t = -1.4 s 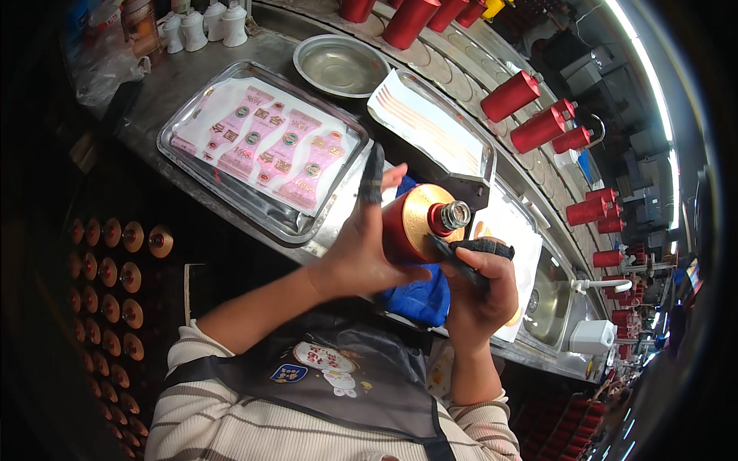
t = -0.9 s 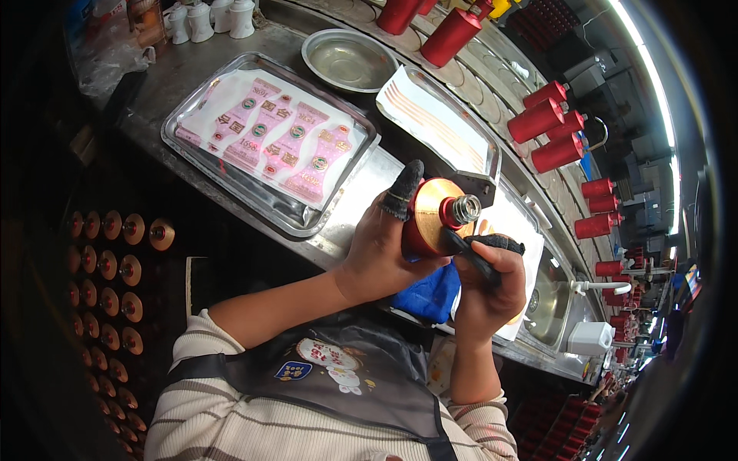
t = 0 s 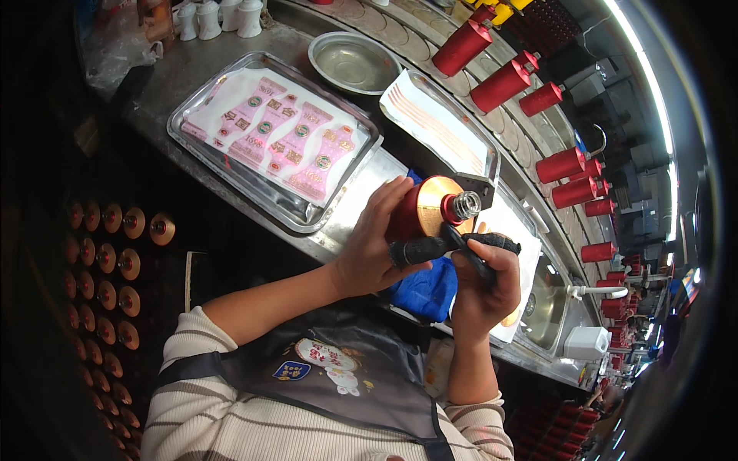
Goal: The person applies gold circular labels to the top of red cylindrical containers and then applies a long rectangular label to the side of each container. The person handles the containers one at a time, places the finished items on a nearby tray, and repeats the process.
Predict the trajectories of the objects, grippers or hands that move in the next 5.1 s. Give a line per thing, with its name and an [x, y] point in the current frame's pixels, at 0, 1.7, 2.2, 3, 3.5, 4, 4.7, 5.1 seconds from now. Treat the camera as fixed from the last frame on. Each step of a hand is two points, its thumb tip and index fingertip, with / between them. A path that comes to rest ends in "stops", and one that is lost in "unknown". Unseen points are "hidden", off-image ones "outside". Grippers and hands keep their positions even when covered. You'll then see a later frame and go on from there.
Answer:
red bottle with gold shoulder: [429, 211] [406, 222] [408, 231] [411, 237] [423, 226] [423, 219] [411, 213] [413, 218]
dark blue scraper card: [468, 252] [478, 229] [459, 196] [468, 213] [440, 268] [433, 264] [441, 278] [453, 270]
left hand: [429, 276]/[411, 188] [396, 270]/[409, 187] [398, 272]/[418, 195] [405, 276]/[422, 194] [427, 267]/[424, 196] [421, 246]/[428, 204] [416, 252]/[409, 187] [417, 262]/[420, 194]
right hand: [450, 255]/[467, 246] [470, 221]/[483, 211] [448, 188]/[456, 176] [461, 191]/[472, 185] [435, 281]/[441, 275] [432, 278]/[434, 272] [428, 259]/[440, 251] [454, 215]/[448, 204]

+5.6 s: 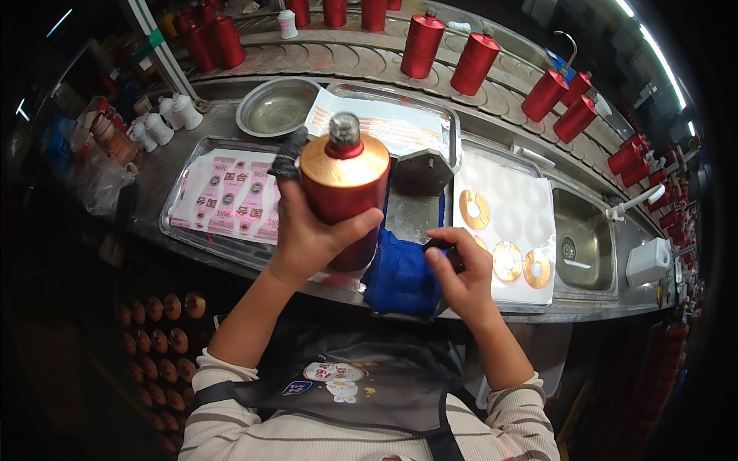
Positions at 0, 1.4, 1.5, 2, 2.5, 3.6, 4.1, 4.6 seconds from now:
pink label with gold lettering: [272, 217] [272, 217] [272, 217] [272, 217] [283, 194] [421, 233] stops
left hand: [376, 217]/[321, 154] [313, 181]/[298, 183] [250, 179]/[239, 175] [289, 178]/[288, 164] [289, 168]/[285, 161] [439, 188]/[431, 177] [432, 174]/[420, 166] [404, 282]/[415, 218]
right hand: [428, 255]/[432, 237] [427, 298]/[439, 276] [424, 300]/[438, 263] [420, 307]/[459, 244] [418, 306]/[456, 241] [401, 291]/[418, 241] [419, 278]/[421, 232] [414, 276]/[417, 230]

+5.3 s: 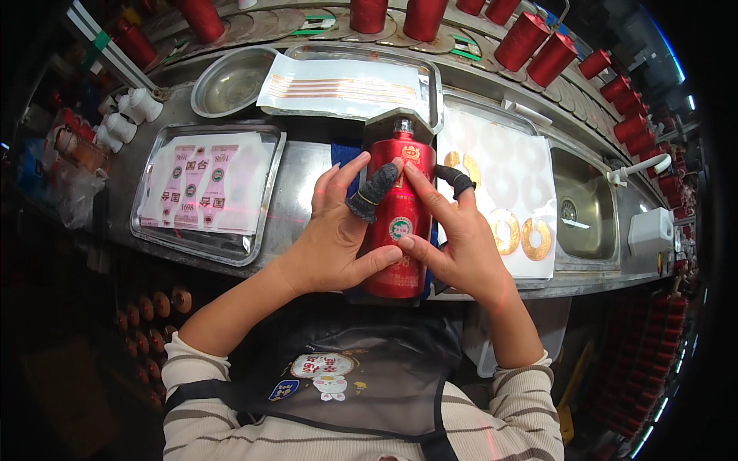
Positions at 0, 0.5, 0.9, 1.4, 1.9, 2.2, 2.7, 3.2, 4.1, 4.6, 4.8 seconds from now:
left hand: [397, 254]/[396, 174] [388, 274]/[380, 189] [387, 284]/[376, 197] [385, 277]/[378, 193] [389, 280]/[388, 197] [388, 281]/[381, 198] [389, 286]/[386, 202] unknown
right hand: [403, 239]/[412, 168] [403, 269]/[406, 200] [409, 265]/[412, 198] [407, 276]/[421, 202] [408, 271]/[416, 200] [411, 261]/[422, 187] [401, 269]/[417, 188] [410, 249]/[415, 184] [418, 249]/[428, 180] [410, 247]/[418, 180] [411, 246]/[416, 181]

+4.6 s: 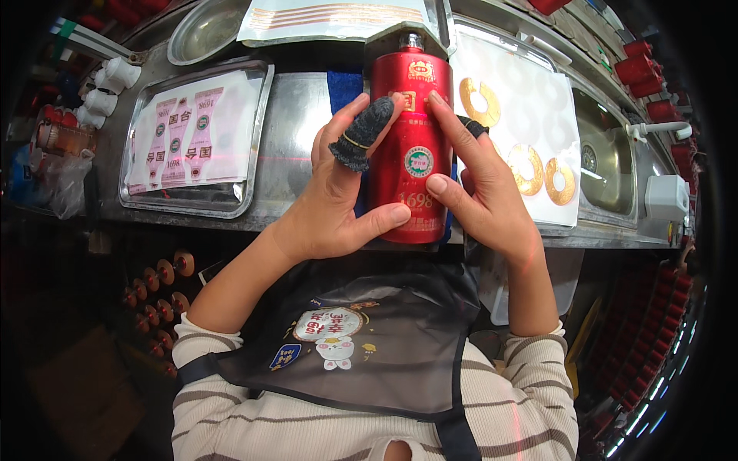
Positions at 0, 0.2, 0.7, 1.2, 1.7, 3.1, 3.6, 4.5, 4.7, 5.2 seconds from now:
dark blue scraper card: hidden hidden hidden hidden hidden [475, 109] [503, 127] [449, 270] [457, 217] [482, 230]
left hand: [406, 217]/[395, 110] [401, 210]/[390, 109] [393, 220]/[378, 109] [393, 213]/[381, 106] [390, 210]/[381, 105] [408, 240]/[382, 122] [425, 112]/[422, 78] [394, 212]/[383, 167] [388, 206]/[382, 165] [428, 253]/[416, 212]
right hand: [427, 183]/[433, 103] [428, 182]/[430, 106] [433, 215]/[440, 126] [438, 215]/[445, 126] [430, 225]/[442, 125] [465, 101]/[482, 75] [502, 116]/[515, 104] [446, 253]/[457, 238] [458, 215]/[469, 207] [484, 218]/[495, 213]

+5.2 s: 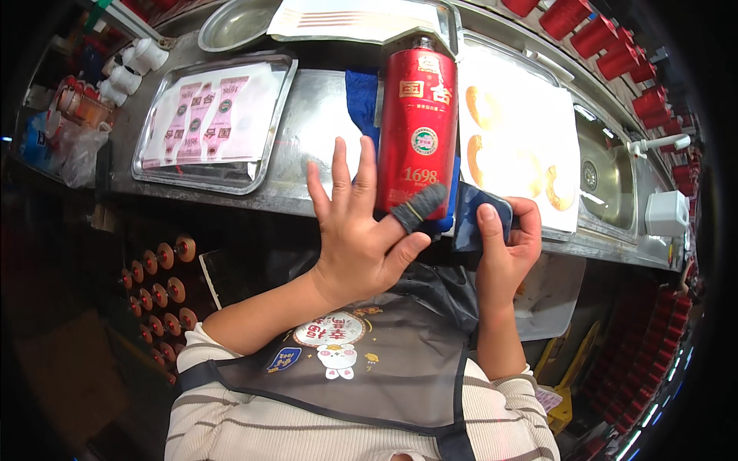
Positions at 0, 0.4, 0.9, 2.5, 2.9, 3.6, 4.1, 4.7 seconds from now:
dark blue scraper card: [480, 218] [465, 202] [474, 113] [449, 212] [489, 191] [491, 176] stops
left hand: [426, 235]/[417, 198] [411, 232]/[402, 203] [409, 113]/[402, 107] [386, 220]/[389, 181] [297, 36]/[297, 43] [286, 20]/[271, 16] [282, 2]/outside [274, 8]/outside
right hand: [481, 205]/[492, 202] [466, 188]/[480, 184] [469, 94]/[482, 93] [461, 200]/[469, 197] [492, 180]/[498, 176] [497, 167]/[497, 155] [500, 171]/[499, 157] [495, 164]/[494, 151]

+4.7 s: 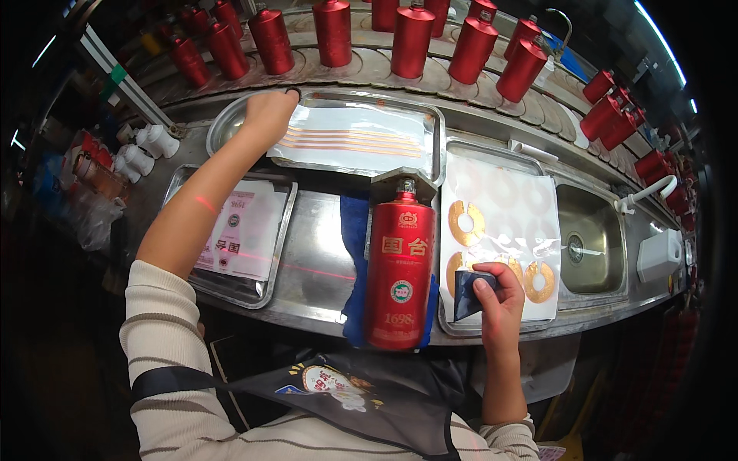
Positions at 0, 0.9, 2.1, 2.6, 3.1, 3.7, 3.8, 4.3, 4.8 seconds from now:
dark blue scraper card: [472, 293] hidden [474, 367] [465, 369] [467, 367] hidden hidden hidden hidden
thin gold strip label: hidden [424, 310] [407, 332] [404, 331] [405, 331] [404, 335] [404, 335] [401, 333] [411, 334]
left hand: [277, 113]/[284, 102] [350, 293]/[342, 242] [358, 324]/[352, 303] [359, 325]/[354, 303] [361, 324]/[358, 301] [390, 332]/[370, 270] [393, 334]/[373, 272] stops
right hand: [476, 282]/[476, 268] [497, 315]/[500, 319] [460, 328]/[465, 332] [453, 328]/[458, 333] [455, 328]/[458, 332] [421, 331]/[441, 301] [414, 332]/[438, 299] [415, 329]/[438, 296] [427, 329]/[441, 293]

